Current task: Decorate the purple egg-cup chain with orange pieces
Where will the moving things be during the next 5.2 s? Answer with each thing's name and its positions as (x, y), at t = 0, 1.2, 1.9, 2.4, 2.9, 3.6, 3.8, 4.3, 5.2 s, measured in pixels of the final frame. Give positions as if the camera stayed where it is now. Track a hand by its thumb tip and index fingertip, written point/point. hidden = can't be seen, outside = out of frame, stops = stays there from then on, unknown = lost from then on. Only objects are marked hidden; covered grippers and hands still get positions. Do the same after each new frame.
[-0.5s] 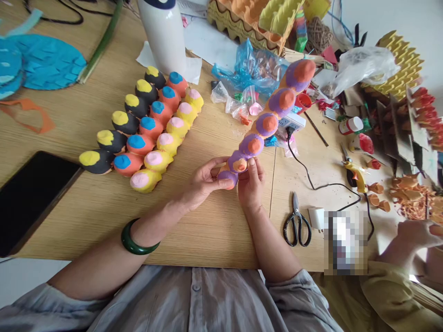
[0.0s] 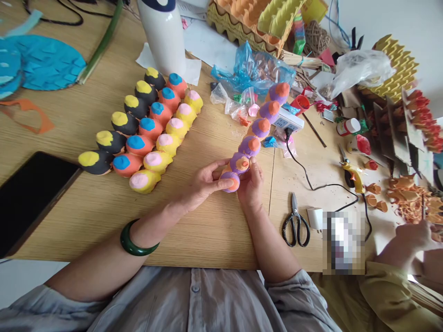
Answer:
left hand: (234, 180)/(238, 160) (237, 188)/(238, 158) (234, 185)/(236, 166) (235, 188)/(242, 169) (236, 191)/(239, 170) (236, 189)/(239, 166) (237, 191)/(238, 166) (236, 184)/(240, 166) (239, 186)/(240, 166)

